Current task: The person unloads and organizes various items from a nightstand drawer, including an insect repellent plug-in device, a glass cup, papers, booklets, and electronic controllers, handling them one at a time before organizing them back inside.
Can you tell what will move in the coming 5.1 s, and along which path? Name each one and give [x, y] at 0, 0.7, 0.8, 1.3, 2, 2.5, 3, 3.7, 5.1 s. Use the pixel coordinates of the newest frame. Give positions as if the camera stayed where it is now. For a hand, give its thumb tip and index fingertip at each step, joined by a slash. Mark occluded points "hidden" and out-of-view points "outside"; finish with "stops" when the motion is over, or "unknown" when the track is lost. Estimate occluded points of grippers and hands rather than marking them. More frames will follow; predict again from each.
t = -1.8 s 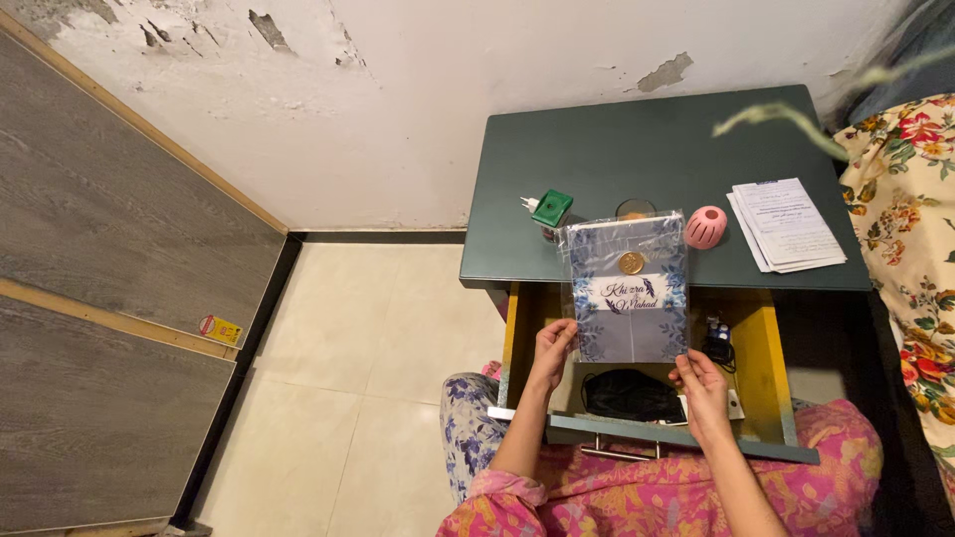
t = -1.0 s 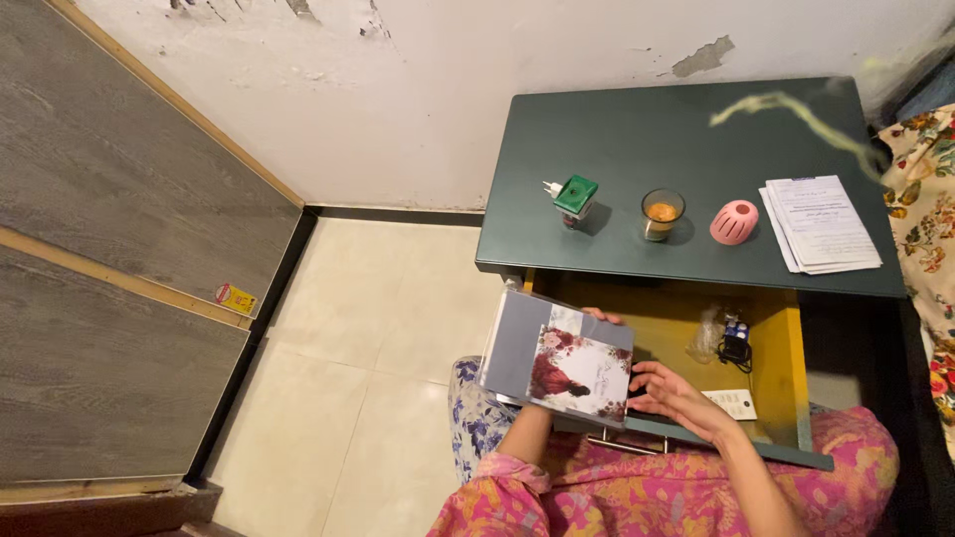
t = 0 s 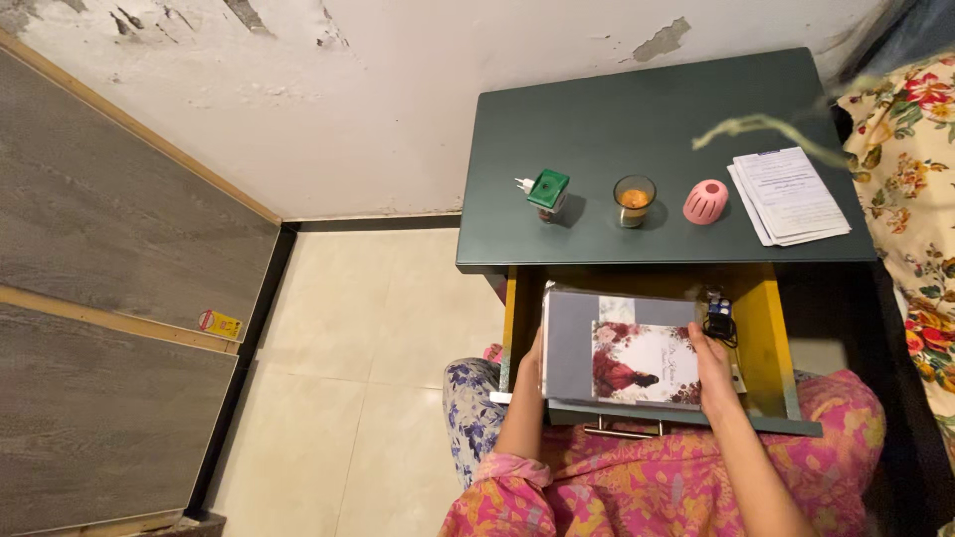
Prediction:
plastic-wrapped blue invitation card: [622, 349] [622, 282] [614, 268] [642, 284] [609, 267] [608, 266] [609, 266] [608, 266] [653, 329]
left hand: [546, 300]/[585, 304] [573, 319]/[588, 303] [581, 319]/[594, 306] [617, 346]/[620, 333] [605, 326]/[615, 325] [605, 326]/[614, 325] [605, 326]/[613, 321] [604, 327]/[612, 323] [554, 330]/[577, 327]
right hand: [693, 327]/[679, 331] [701, 327]/[665, 319] [666, 350]/[652, 323] [683, 345]/[675, 315] [665, 354]/[654, 325] [664, 354]/[652, 328] [664, 354]/[652, 328] [663, 353]/[652, 327] [722, 339]/[697, 330]

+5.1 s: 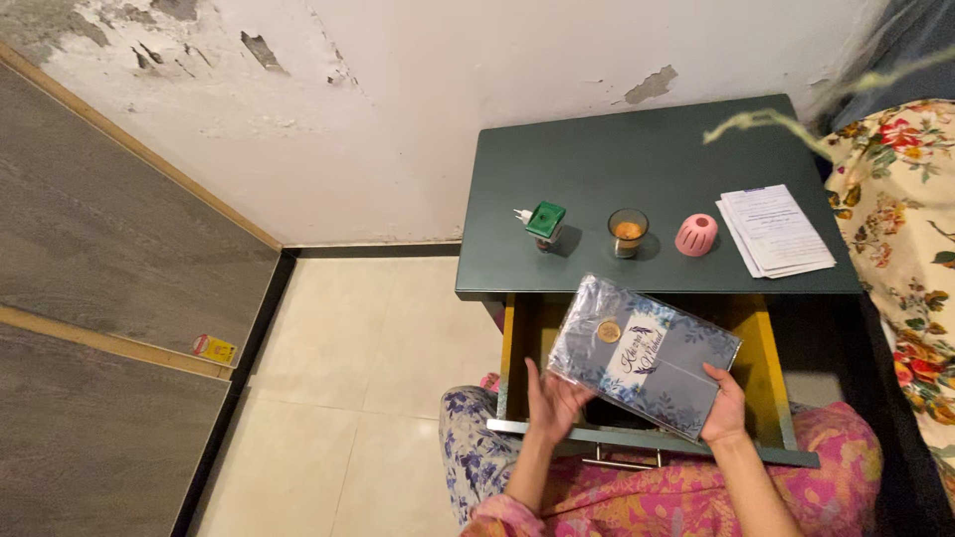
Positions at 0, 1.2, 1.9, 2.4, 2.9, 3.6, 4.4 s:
plastic-wrapped blue invitation card: [643, 355] [543, 161] [531, 167] stops
white remote control: [730, 405] [730, 405] [730, 405] [730, 405] [690, 438] [670, 344] [639, 319]
left hand: [547, 355]/[569, 352] [503, 175]/[496, 170] [633, 343]/[621, 347] [628, 365]/[621, 371] [624, 354]/[619, 365] [617, 345]/[625, 332] [613, 348]/[614, 330]
right hand: [710, 364]/[686, 356] [712, 346]/[671, 328] [775, 382]/[729, 384] [697, 431]/[679, 387] [670, 427]/[677, 409] [661, 352]/[643, 330] [657, 343]/[642, 330]

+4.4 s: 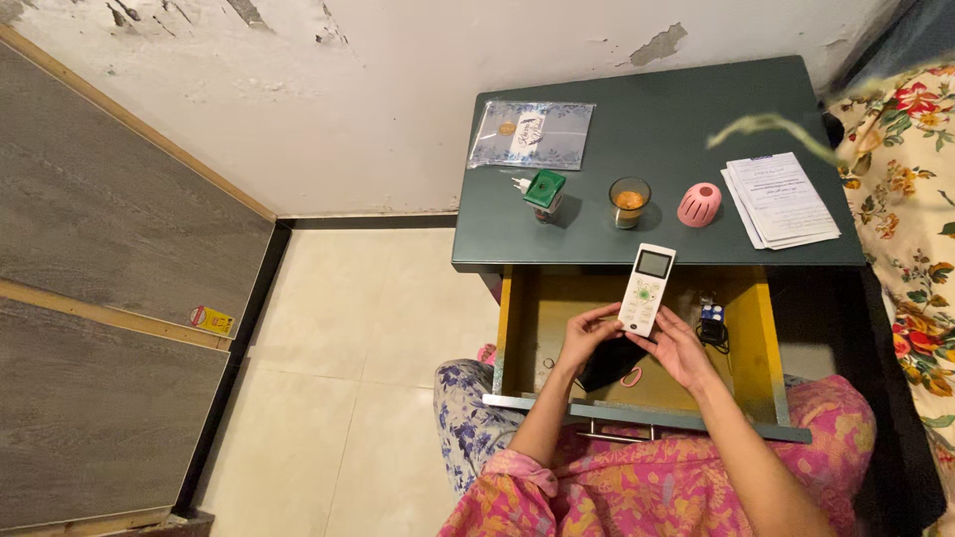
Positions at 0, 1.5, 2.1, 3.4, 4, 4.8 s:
white remote control: [646, 289] [630, 291] [629, 292] [593, 302] [599, 306] [617, 313]
left hand: [615, 322]/[617, 303] [616, 331]/[616, 310] [616, 331]/[617, 309] [570, 297]/[619, 300] [575, 299]/[623, 304] [596, 306]/[631, 312]
right hand: [660, 316]/[645, 303] [639, 335]/[635, 311] [640, 335]/[634, 310] [638, 339]/[625, 320] [640, 328]/[634, 309] [620, 339]/[623, 310]

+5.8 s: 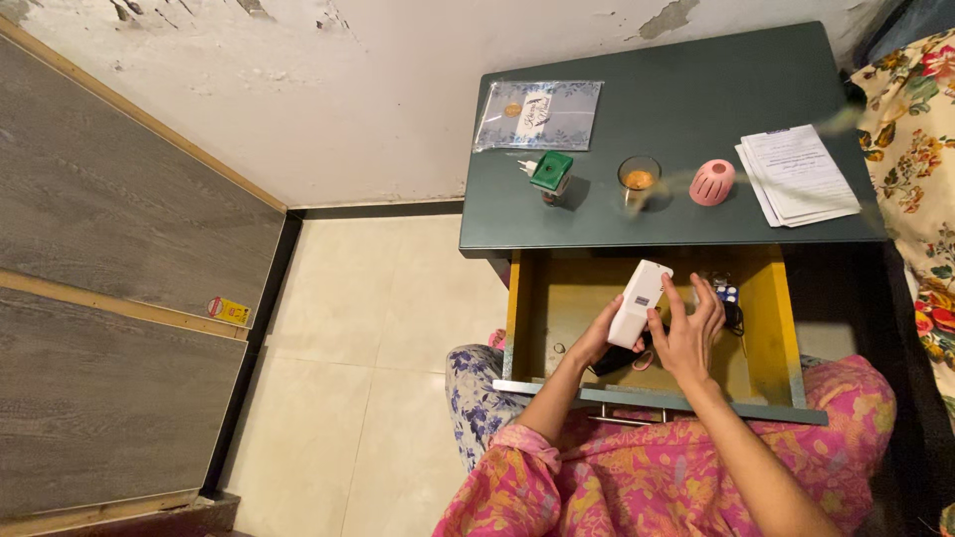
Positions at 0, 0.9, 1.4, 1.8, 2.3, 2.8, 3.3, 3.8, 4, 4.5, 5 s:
white remote control: [639, 304] [642, 307] [675, 270] [682, 255] [682, 242] [684, 237] [677, 216] [666, 179] stops
small clear plastic bag: [700, 293] [700, 293] [700, 293] [700, 293] [700, 293] [700, 293] [700, 293] [700, 293] [700, 293] [690, 299] [682, 305]
left hand: [615, 294]/[649, 312] [636, 325]/[624, 289] [649, 328]/[603, 270] [652, 333]/[624, 282] [649, 327]/[637, 294] [667, 330]/[662, 300] [679, 290]/[685, 263] [658, 302]/[670, 286] [621, 311]/[626, 299] [616, 307]/[619, 296] [621, 315]/[624, 304]
right hand: [649, 311]/[666, 278] [682, 297]/[668, 294] [717, 294]/[702, 285] [706, 294]/[704, 282] [700, 306]/[705, 270] [708, 304]/[707, 272] [710, 307]/[706, 271] [708, 301]/[705, 289] [700, 307]/[698, 298] [704, 294]/[704, 277] [686, 297]/[679, 289]

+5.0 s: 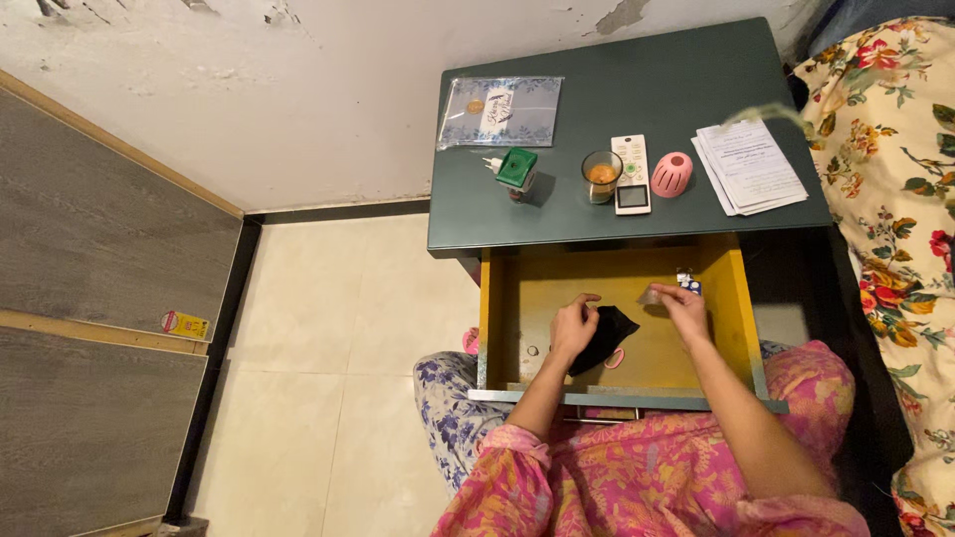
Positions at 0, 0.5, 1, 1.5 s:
small clear plastic bag: [654, 298] [646, 313] [652, 307] [655, 249]
left hand: [595, 310]/[597, 299] [595, 293]/[608, 296] [614, 312]/[618, 312] [612, 294]/[617, 292]
right hand: [657, 289]/[650, 281] [662, 284]/[666, 294] [667, 276]/[669, 285] [701, 265]/[663, 264]

